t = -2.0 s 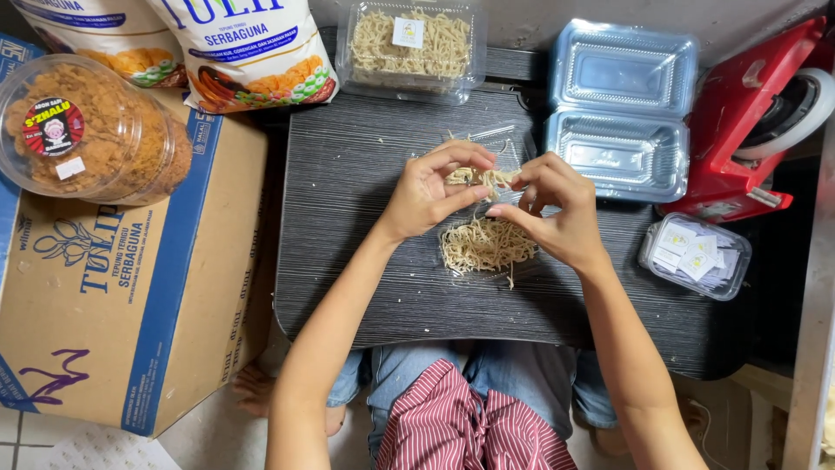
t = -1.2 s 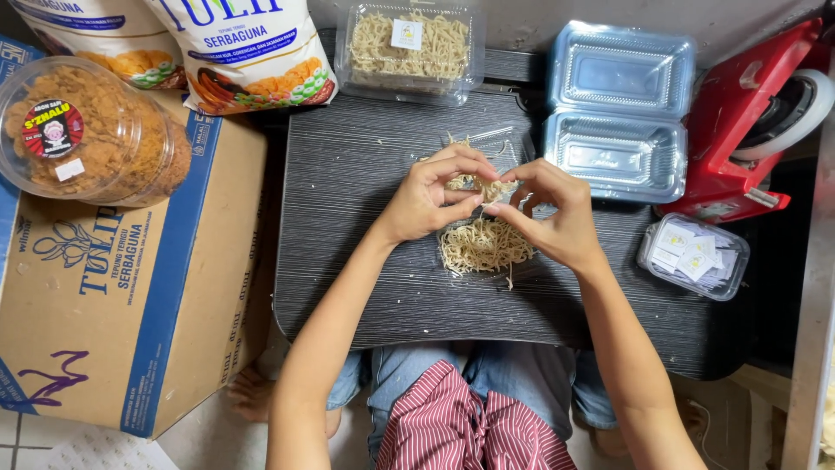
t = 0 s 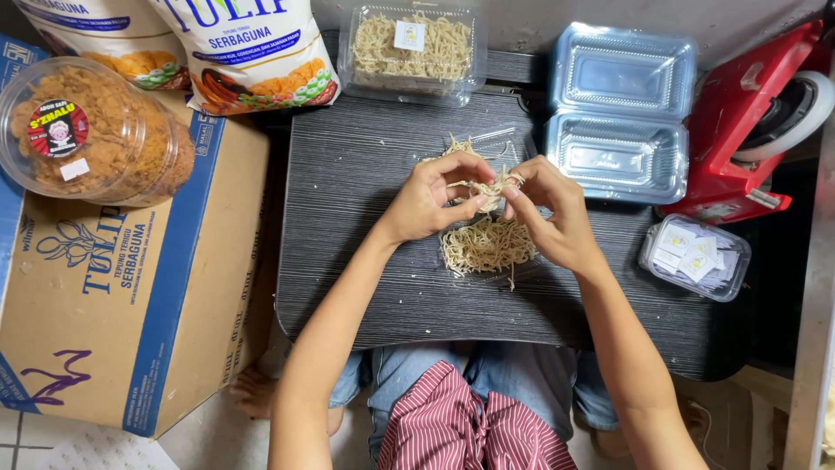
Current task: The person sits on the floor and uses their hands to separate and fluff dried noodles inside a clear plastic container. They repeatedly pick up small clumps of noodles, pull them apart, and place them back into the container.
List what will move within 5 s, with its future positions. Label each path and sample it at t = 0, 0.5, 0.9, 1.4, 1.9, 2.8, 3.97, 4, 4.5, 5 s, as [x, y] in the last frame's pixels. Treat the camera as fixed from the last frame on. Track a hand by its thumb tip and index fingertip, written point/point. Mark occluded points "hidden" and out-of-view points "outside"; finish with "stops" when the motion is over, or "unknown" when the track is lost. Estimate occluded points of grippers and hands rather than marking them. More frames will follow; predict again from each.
small clump of dried noodles: [489, 192] [484, 185] [486, 187] [487, 186] [483, 188] [446, 140] [486, 185] [486, 185] [479, 171] [490, 182]
left hand: [490, 202]/[496, 174] [488, 199]/[491, 170] [487, 203]/[490, 173] [490, 198]/[482, 177] [492, 198]/[474, 182] [449, 143]/[432, 143] [492, 195]/[497, 177] [492, 196]/[497, 177] [476, 172]/[477, 158] [492, 200]/[493, 176]
right hand: [506, 187]/[504, 191] [496, 196]/[493, 181] [505, 192]/[508, 177] [498, 197]/[504, 171] [495, 198]/[503, 164] [488, 227]/[486, 216] [494, 193]/[502, 176] [494, 193]/[502, 179] [513, 189]/[516, 193] [496, 193]/[501, 177]

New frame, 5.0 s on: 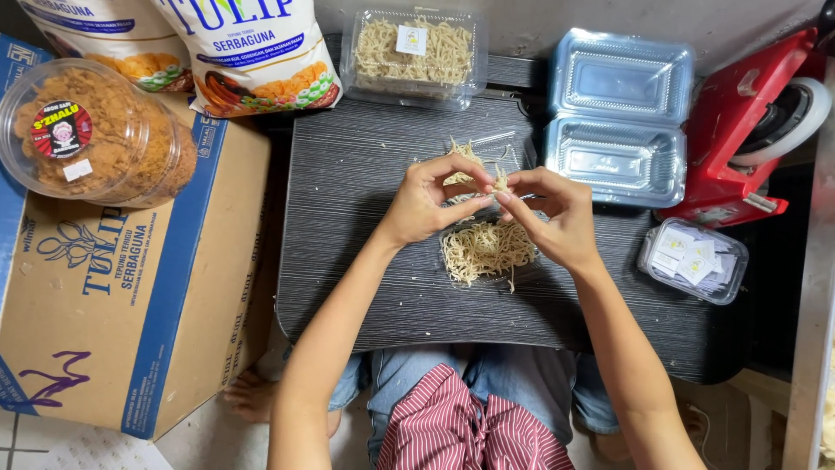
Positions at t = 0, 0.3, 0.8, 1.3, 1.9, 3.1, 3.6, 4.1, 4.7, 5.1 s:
small clump of dried noodles: [491, 185] [491, 184] [481, 199] [471, 194] [488, 202] [498, 186] [497, 192] [496, 190] [489, 196] [487, 197]
left hand: [493, 203]/[494, 179] [492, 201]/[491, 177] [486, 198]/[483, 178] [476, 193]/[473, 179] [487, 204]/[483, 189] [490, 203]/[481, 176] [492, 207]/[489, 181] [490, 202]/[485, 178] [479, 198]/[478, 179] [467, 188]/[464, 178]
right hand: [497, 197]/[501, 181] [502, 192]/[509, 158] [495, 203]/[488, 197] [522, 185]/[513, 186] [486, 227]/[505, 189] [500, 198]/[529, 144] [496, 203]/[519, 148] [499, 202]/[524, 145] [507, 202]/[520, 151] [514, 200]/[504, 188]

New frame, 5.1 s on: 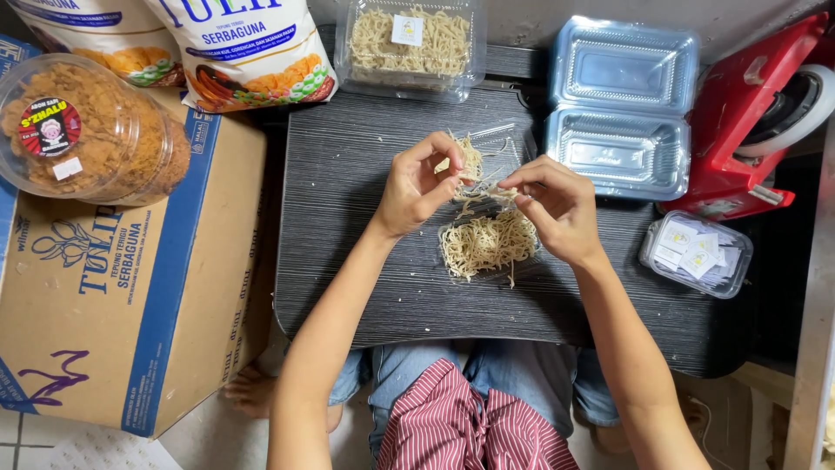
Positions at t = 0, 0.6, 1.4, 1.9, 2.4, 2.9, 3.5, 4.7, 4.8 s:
small clump of dried noodles: [485, 191] [538, 183] [498, 193] [467, 174] [494, 190] [487, 185] hidden hidden hidden
large tangled clump of dried noodles: [459, 159] [459, 159] [459, 159] [459, 159] [459, 159] [459, 159] [454, 164] [486, 204] [486, 202]
left hand: [465, 182]/[462, 171] [501, 224]/[513, 212] [492, 196]/[497, 181] [469, 169]/[470, 157] [487, 188]/[490, 174] [487, 188]/[486, 174] [465, 180]/[452, 156] [494, 205]/[494, 164] [497, 213]/[496, 155]
right hand: [513, 193]/[503, 181] [551, 176]/[540, 166] [503, 194]/[506, 164] [519, 197]/[512, 200] [494, 199]/[501, 194] [507, 249]/[511, 239] [457, 222]/[461, 198] [484, 207]/[490, 178] [489, 205]/[497, 182]

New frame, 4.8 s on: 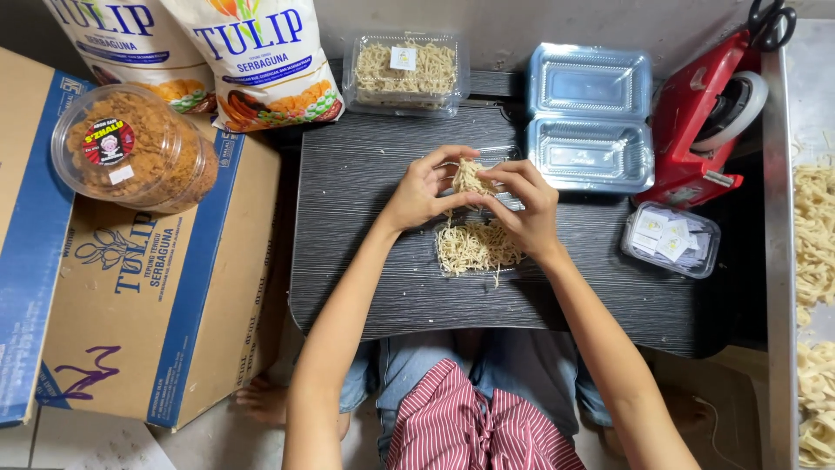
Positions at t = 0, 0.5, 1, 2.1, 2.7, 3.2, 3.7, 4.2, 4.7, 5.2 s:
left hand: [483, 201]/[481, 151] [472, 177]/[484, 141] [466, 193]/[468, 146] [475, 186]/[481, 152] [482, 204]/[484, 171] [489, 208]/[484, 166] [477, 198]/[484, 168] [477, 197]/[482, 173] [478, 197]/[476, 173] [472, 174]/[475, 149]
right hand: [476, 194]/[481, 173] [496, 181]/[497, 175] [495, 184]/[495, 171] [487, 182]/[499, 160] [494, 181]/[497, 171] [489, 184]/[495, 176] [486, 187]/[489, 173] [486, 190]/[488, 177] [485, 192]/[484, 175] [484, 183]/[489, 171]

